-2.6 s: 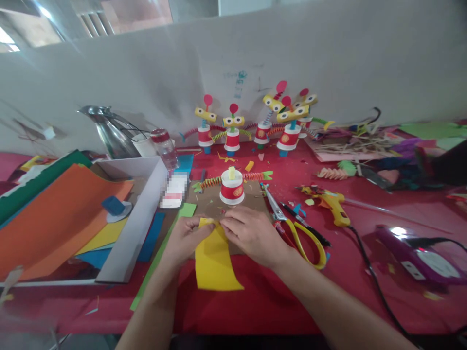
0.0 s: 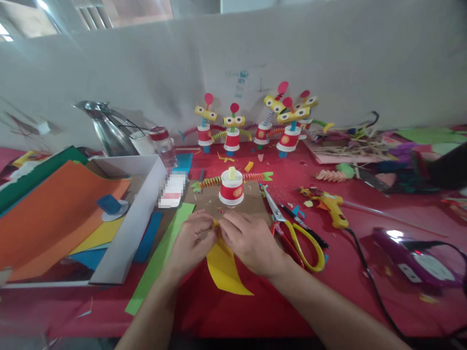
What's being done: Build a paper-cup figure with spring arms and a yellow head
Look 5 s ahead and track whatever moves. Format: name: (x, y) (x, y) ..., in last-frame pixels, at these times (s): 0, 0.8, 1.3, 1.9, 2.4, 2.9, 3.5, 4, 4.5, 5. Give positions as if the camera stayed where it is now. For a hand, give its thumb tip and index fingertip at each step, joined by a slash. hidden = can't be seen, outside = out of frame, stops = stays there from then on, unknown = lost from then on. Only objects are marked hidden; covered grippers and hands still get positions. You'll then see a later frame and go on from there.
yellow paper piece with red antenna: (223, 263) (210, 257) (222, 260) (214, 251) (204, 245) (190, 234) (212, 255) (222, 254) (202, 237) (208, 222)
left hand: (216, 228)/(206, 243) (208, 222)/(208, 235) (216, 225)/(218, 239) (210, 219)/(207, 235) (199, 215)/(198, 227) (188, 209)/(190, 217) (209, 219)/(210, 233) (216, 221)/(215, 239) (195, 211)/(198, 219) (198, 215)/(200, 208)
right hand: (225, 225)/(224, 232) (240, 211)/(240, 215) (223, 222)/(216, 221) (228, 219)/(223, 222) (233, 213)/(229, 220) (263, 198)/(255, 203) (223, 223)/(221, 214) (228, 222)/(222, 223) (220, 250)/(205, 251) (219, 230)/(217, 231)

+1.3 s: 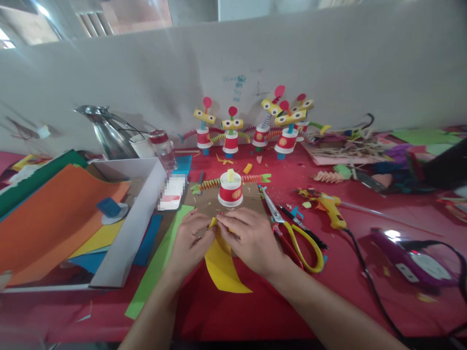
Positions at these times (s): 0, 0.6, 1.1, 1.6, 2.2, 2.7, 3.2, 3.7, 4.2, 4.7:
yellow paper piece with red antenna: (221, 262) (214, 253) (204, 247) (190, 236) (212, 257) (222, 256) (201, 239) (207, 224) (211, 223) (215, 224)
left hand: (215, 227)/(217, 241) (210, 221)/(206, 237) (199, 217)/(198, 229) (187, 212)/(190, 219) (209, 221)/(209, 235) (216, 223)/(214, 241) (195, 213)/(197, 221) (198, 217)/(199, 210) (199, 213)/(203, 212) (207, 217)/(207, 215)
right hand: (222, 224)/(215, 223) (227, 220)/(222, 224) (232, 215)/(228, 221) (261, 199)/(253, 205) (222, 225)/(220, 216) (227, 224)/(222, 225) (220, 251)/(205, 253) (218, 231)/(216, 232) (218, 220)/(218, 224) (221, 217)/(221, 223)

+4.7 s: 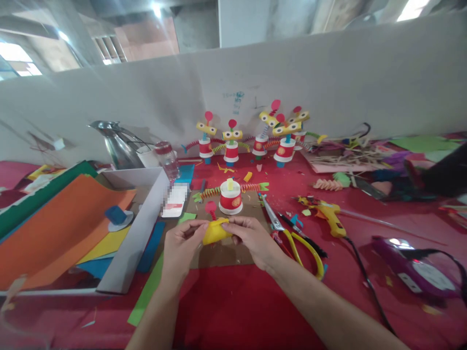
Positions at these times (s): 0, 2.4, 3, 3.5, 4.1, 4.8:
yellow paper piece with red antenna: (216, 231) hidden (207, 242) (204, 244) (203, 244) (209, 245)
yellow hot glue gun: (330, 214) (351, 202) (245, 223) (239, 229) (244, 225) (241, 229)
right hand: (221, 224)/(221, 230) (323, 217)/(332, 209) (237, 236)/(238, 235) (235, 244)/(227, 240) (238, 239)/(232, 230) (234, 242)/(226, 234)

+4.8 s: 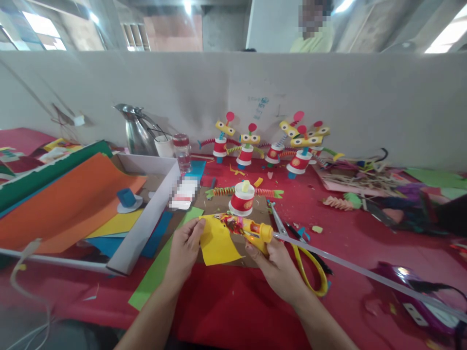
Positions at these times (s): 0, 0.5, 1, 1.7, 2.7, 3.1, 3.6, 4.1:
yellow paper piece with red antenna: (218, 241) (223, 234) (215, 239) (217, 251) (216, 254) (215, 253) (215, 252) (214, 250)
left hand: (207, 222)/(210, 228) (212, 226)/(214, 225) (211, 225)/(214, 226) (214, 228)/(218, 231) (214, 228)/(218, 231) (215, 228)/(217, 232) (212, 227)/(216, 229) (211, 225)/(214, 227)
right hand: (246, 242)/(237, 233) (247, 243)/(238, 233) (258, 240)/(249, 242) (249, 243)/(242, 246) (251, 242)/(243, 245) (251, 242)/(247, 250) (253, 240)/(250, 250) (254, 241)/(253, 250)

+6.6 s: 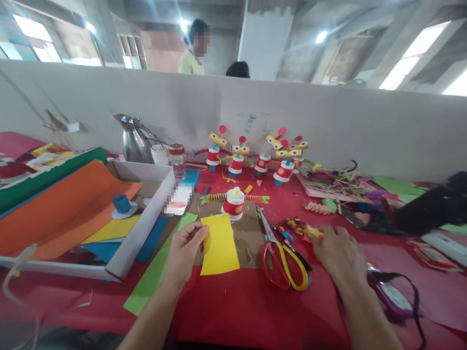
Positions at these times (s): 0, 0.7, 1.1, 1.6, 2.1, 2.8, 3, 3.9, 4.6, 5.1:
yellow paper piece with red antenna: (219, 245) (231, 223) (234, 228) (235, 232) stops
left hand: (209, 225)/(209, 231) (225, 216)/(224, 216) (224, 222)/(226, 215) (222, 226)/(228, 217) (222, 226)/(229, 219) (221, 228)/(230, 222) (222, 228)/(231, 224) (220, 228)/(229, 226) stops
right hand: (306, 232)/(308, 234) (240, 229)/(238, 237) (242, 225)/(240, 234) (242, 227)/(243, 237) (241, 228)/(244, 235) (247, 225)/(247, 233) (248, 224)/(247, 233) stops

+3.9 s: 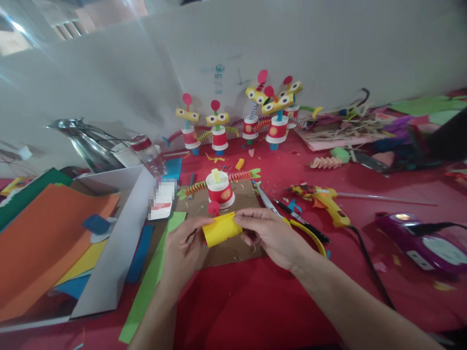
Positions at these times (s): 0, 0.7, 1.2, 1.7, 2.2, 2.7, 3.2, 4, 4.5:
yellow paper piece with red antenna: (222, 229) (221, 228) (222, 229) (221, 234) (219, 223) (213, 226) (213, 226) (216, 222) (221, 221)
left hand: (203, 229)/(213, 223) (200, 230)/(213, 224) (198, 231)/(214, 227) (200, 238)/(211, 228) (190, 227)/(203, 226) (210, 232)/(211, 227) (212, 231)/(210, 225) (203, 228)/(202, 230) (209, 231)/(209, 230)
right hand: (232, 218)/(235, 228) (231, 218)/(233, 227) (234, 214)/(234, 225) (233, 223)/(239, 238) (235, 223)/(239, 239) (228, 231)/(230, 244) (227, 228)/(227, 240) (229, 222)/(231, 235) (222, 230)/(215, 221)

